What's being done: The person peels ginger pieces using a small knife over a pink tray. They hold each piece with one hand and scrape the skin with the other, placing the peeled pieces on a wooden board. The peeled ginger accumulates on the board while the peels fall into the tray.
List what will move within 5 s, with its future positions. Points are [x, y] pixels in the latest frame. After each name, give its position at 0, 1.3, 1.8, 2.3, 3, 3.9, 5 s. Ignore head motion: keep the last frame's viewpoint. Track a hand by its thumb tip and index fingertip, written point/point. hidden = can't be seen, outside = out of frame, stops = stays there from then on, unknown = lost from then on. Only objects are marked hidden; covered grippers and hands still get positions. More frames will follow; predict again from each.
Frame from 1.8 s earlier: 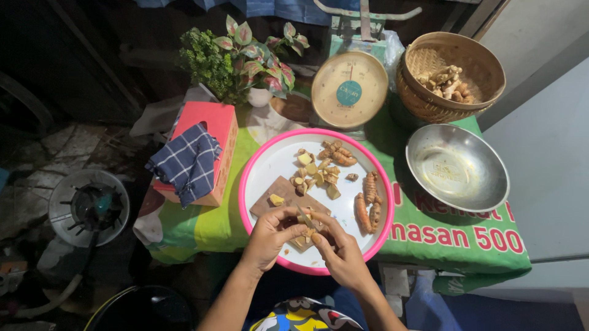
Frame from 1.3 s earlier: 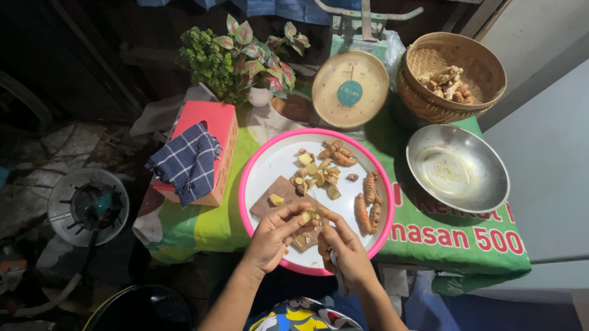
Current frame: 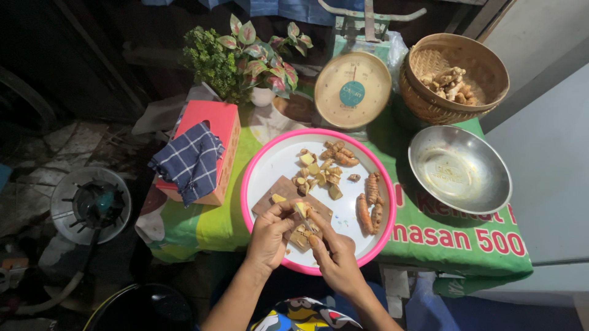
small knife: [312, 227] [326, 235] [313, 226] [310, 219] [323, 235] [312, 221] [332, 238]
ginger piece: [301, 209] [308, 216] [304, 212] [305, 215] [307, 221] [308, 217] [302, 215]
left hand: [296, 215]/[300, 203] [305, 218]/[309, 210] [300, 219]/[301, 205] [302, 217]/[300, 208] [306, 221]/[311, 214] [305, 222]/[309, 213] [294, 215]/[302, 206]
right hand: [311, 239]/[309, 209] [328, 225]/[319, 215] [314, 239]/[314, 209] [315, 231]/[314, 215] [324, 224]/[324, 229] [317, 229]/[315, 214] [338, 221]/[323, 219]

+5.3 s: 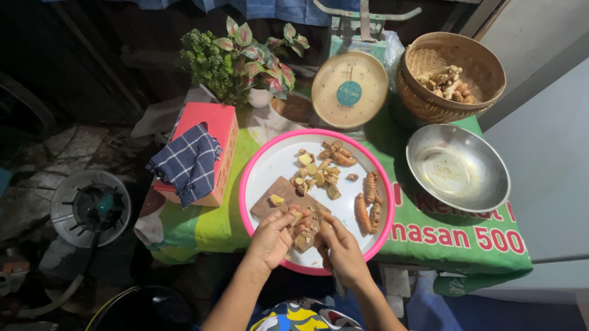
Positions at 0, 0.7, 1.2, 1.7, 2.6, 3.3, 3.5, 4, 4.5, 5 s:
small knife: [329, 253] [331, 238] [335, 241] [345, 241] [315, 225] [315, 227] [312, 222] [314, 221] [315, 216] [313, 216]
ginger piece: [295, 215] hidden hidden hidden hidden hidden hidden hidden [273, 209] [273, 209]
ginger piece: [302, 188] [302, 188] [302, 188] [302, 196] [303, 209] [304, 211] [306, 209] [308, 207] [309, 212] [311, 214]
left hand: [291, 215]/[295, 210] [275, 203]/[281, 193] [295, 207]/[293, 194] [307, 191]/[311, 185] [299, 220]/[300, 201] [300, 220]/[300, 206] [303, 220]/[304, 207] [303, 218]/[305, 202] [309, 218]/[308, 207] [311, 219]/[310, 210]
right hand: [325, 226]/[318, 215] [333, 219]/[319, 214] [338, 220]/[328, 210] [340, 222]/[332, 223] [319, 237]/[316, 209] [315, 238]/[311, 212] [316, 238]/[311, 217] [317, 235]/[318, 205] [319, 230]/[314, 211] [318, 229]/[313, 216]

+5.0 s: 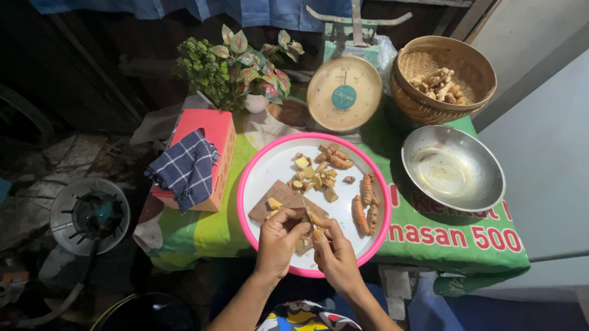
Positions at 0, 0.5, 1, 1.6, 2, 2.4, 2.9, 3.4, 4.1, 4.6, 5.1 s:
small knife: [311, 221] [316, 228] [314, 228] [311, 229] [313, 227] [325, 236] [312, 230] [312, 228] [311, 228] [325, 237] [312, 229]
left hand: [308, 223]/[308, 214] [308, 224]/[308, 215] [300, 216]/[298, 203] [302, 222]/[300, 211] [306, 222]/[303, 213] [303, 220]/[307, 208] [297, 219]/[297, 205] [297, 222]/[296, 209] [303, 223]/[301, 212] [303, 222]/[307, 211] [296, 227]/[299, 204]
right hand: [316, 233]/[310, 220] [320, 232]/[313, 222] [323, 235]/[317, 213] [313, 240]/[311, 220] [315, 237]/[313, 217] [330, 230]/[322, 215] [312, 240]/[310, 213] [313, 239]/[311, 214] [314, 239]/[311, 214] [329, 230]/[322, 214] [312, 240]/[313, 222]

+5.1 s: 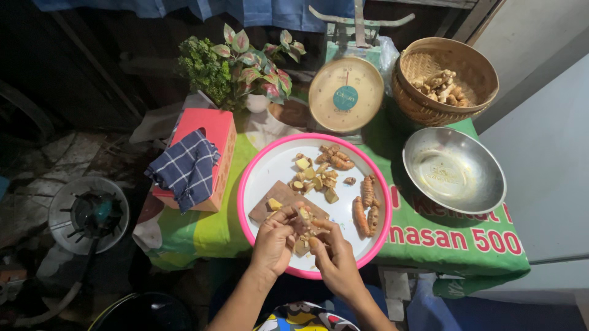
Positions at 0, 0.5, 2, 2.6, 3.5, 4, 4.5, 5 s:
small knife: [313, 230] [308, 223] [313, 228] [317, 227] [312, 224] [311, 224] [316, 226] [328, 237]
left hand: [296, 227]/[300, 205] [299, 223]/[302, 208] [306, 226]/[311, 216] [298, 221]/[302, 209] [307, 230]/[307, 217] [306, 222]/[305, 211] [309, 226]/[310, 214] [302, 222]/[309, 212]
right hand: [312, 240]/[314, 222] [313, 239]/[311, 214] [316, 236]/[313, 220] [319, 237]/[317, 210] [316, 234]/[313, 219] [315, 235]/[311, 216] [320, 233]/[314, 219] [333, 228]/[323, 216]

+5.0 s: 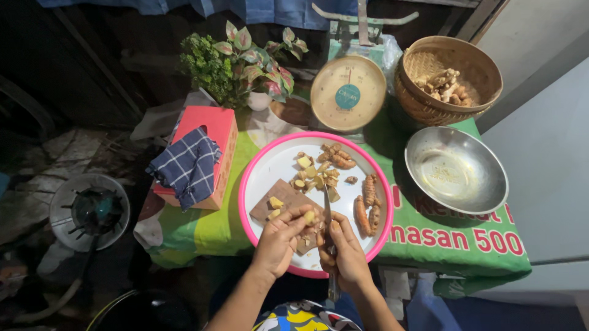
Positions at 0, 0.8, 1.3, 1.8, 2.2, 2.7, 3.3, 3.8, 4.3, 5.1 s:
small knife: [329, 235] [310, 226] [311, 226] [316, 224] [324, 224] [311, 228] [309, 221] [310, 224] [310, 227] [325, 236]
left hand: [303, 220]/[310, 209] [303, 223]/[299, 210] [302, 222]/[299, 209] [307, 223]/[303, 211] [303, 218]/[305, 210] [297, 223]/[296, 210] [305, 225]/[302, 215] [300, 220]/[301, 206] [300, 217]/[300, 206] [304, 219]/[306, 209]
right hand: [334, 226]/[325, 214] [312, 238]/[311, 214] [313, 235]/[311, 213] [317, 227]/[315, 215] [329, 226]/[319, 221] [313, 242]/[312, 213] [312, 233]/[313, 218] [323, 233]/[320, 210] [313, 239]/[309, 212] [331, 229]/[323, 218]

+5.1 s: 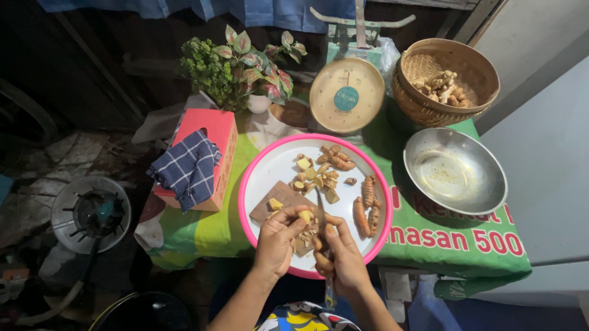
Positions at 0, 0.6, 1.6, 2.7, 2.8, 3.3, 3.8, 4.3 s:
small knife: [325, 237] [314, 228] [331, 237] [317, 221] [324, 232] [322, 232] [322, 234] [308, 227]
left hand: [304, 220]/[306, 210] [304, 220]/[303, 209] [302, 221]/[304, 206] [309, 225]/[309, 215] [310, 225]/[309, 215] [304, 220]/[304, 208] [300, 217]/[300, 203] [294, 220]/[295, 205]
right hand: [331, 230]/[323, 219] [315, 238]/[317, 210] [334, 225]/[323, 216] [320, 231]/[318, 218] [325, 227]/[320, 220] [319, 235]/[317, 212] [325, 224]/[311, 226] [311, 240]/[311, 211]

